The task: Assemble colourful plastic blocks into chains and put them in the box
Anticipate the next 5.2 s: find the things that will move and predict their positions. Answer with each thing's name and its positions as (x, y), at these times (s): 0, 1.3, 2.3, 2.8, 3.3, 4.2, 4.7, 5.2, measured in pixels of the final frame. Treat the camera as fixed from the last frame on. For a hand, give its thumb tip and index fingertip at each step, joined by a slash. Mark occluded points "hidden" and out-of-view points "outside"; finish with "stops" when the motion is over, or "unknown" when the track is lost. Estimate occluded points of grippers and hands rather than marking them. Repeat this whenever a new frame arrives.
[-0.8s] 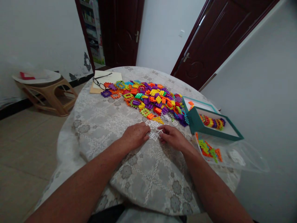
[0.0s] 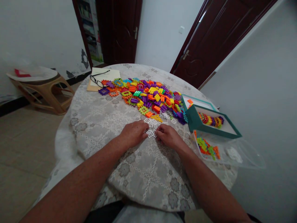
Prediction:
first bunch of white window pieces: (151, 133) (144, 131) (147, 130) stops
left hand: (146, 135)/(147, 131) (141, 133)/(141, 134) (145, 131)/(145, 132) (145, 131)/(145, 131) (144, 132)/(145, 132) (145, 131)/(145, 132) (144, 131)/(147, 126) (145, 131)/(147, 129)
right hand: (157, 133)/(157, 135) (149, 133)/(151, 131) (167, 126)/(166, 123) (167, 127)/(168, 126) (161, 126)/(161, 124) (151, 128)/(150, 128) (150, 129)/(149, 130) (150, 130)/(150, 132)

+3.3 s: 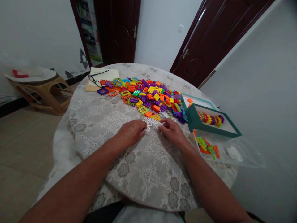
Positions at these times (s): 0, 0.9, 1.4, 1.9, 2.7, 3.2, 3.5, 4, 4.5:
first bunch of white window pieces: (147, 129) (148, 130) (147, 129) (148, 129) (151, 129) (151, 128) (151, 128) (187, 118) (250, 140)
left hand: (143, 132)/(145, 132) (144, 131)/(145, 131) (144, 131)/(146, 126) (144, 131)/(146, 129) (146, 131)/(145, 131) (145, 131)/(146, 130) (147, 131)/(146, 131) (148, 127)/(147, 126) (145, 126)/(147, 119)
right hand: (160, 126)/(160, 123) (150, 127)/(150, 128) (149, 129)/(148, 130) (150, 130)/(149, 131) (150, 129)/(150, 129) (151, 129)/(153, 130) (149, 130)/(151, 130) (184, 121)/(182, 119) (252, 143)/(249, 139)

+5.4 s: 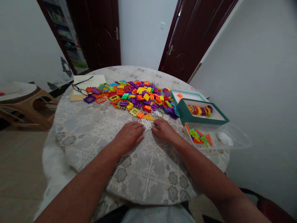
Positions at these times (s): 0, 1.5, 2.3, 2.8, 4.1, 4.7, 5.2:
second bunch of white window pieces: (148, 125) (148, 128) (147, 127) (159, 129) hidden hidden hidden
flat yellow plastic pieces: (148, 117) (148, 117) (148, 117) (148, 117) (148, 117) (144, 120) (140, 126)
orange ridged block: (141, 115) (141, 115) (141, 115) (141, 115) (141, 115) (141, 115) (135, 118)
left hand: (142, 137)/(145, 131) (141, 133)/(142, 128) (141, 133)/(141, 129) (143, 132)/(143, 130) (141, 131)/(142, 127) (140, 133)/(142, 127) (136, 130)/(137, 126)
right hand: (153, 128)/(153, 128) (148, 132)/(150, 131) (145, 132)/(145, 127) (156, 133)/(157, 137) (183, 128)/(177, 122) (148, 123)/(148, 118) (143, 128)/(140, 123)

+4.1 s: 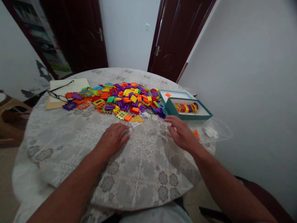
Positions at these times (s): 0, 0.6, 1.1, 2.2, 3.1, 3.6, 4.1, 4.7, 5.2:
flat yellow plastic pieces: (137, 120) (133, 123) (128, 129) (126, 131) (127, 133) (127, 131) (127, 131) (128, 131) (128, 128)
orange ridged block: (128, 118) (128, 118) (122, 122) stops
left hand: (128, 135)/(130, 131) (128, 137)/(130, 131) (124, 135)/(125, 130) (123, 134)/(124, 129) (122, 133)/(122, 133) (122, 137)/(122, 135) (121, 136)/(122, 134) (121, 135)/(121, 134) (125, 133)/(122, 132)
right hand: (170, 127)/(164, 122) (137, 125)/(137, 121) (131, 131)/(127, 127) (129, 133)/(128, 129) (135, 126)/(129, 119) (134, 122)/(133, 122) (135, 125)/(134, 121) (133, 127)/(130, 124) (126, 132)/(125, 130)

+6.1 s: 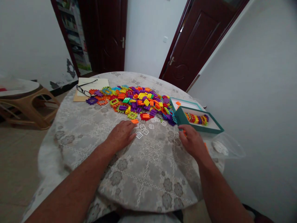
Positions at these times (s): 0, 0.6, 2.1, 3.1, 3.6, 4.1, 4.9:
right hand: (181, 133)/(178, 129) (159, 127)/(157, 124) (154, 136)/(153, 134) (148, 139)/(146, 136) (147, 139)/(148, 136) (149, 138)/(150, 131) (148, 139)/(149, 135)

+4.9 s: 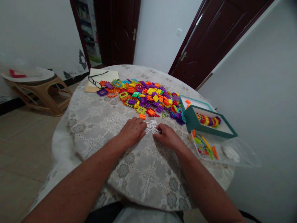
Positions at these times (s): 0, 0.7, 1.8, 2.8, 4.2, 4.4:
third bunch of white window pieces: (155, 131) (150, 128) (150, 128) (149, 129) (239, 137) (252, 145)
left hand: (144, 133)/(145, 129) (144, 132)/(145, 128) (144, 133)/(150, 126) (144, 132)/(143, 129) (150, 131)/(148, 128) (150, 132)/(148, 128)
right hand: (155, 135)/(156, 132) (151, 132)/(148, 123) (152, 131)/(152, 129) (147, 134)/(147, 130) (237, 140)/(233, 139) (251, 148)/(246, 144)

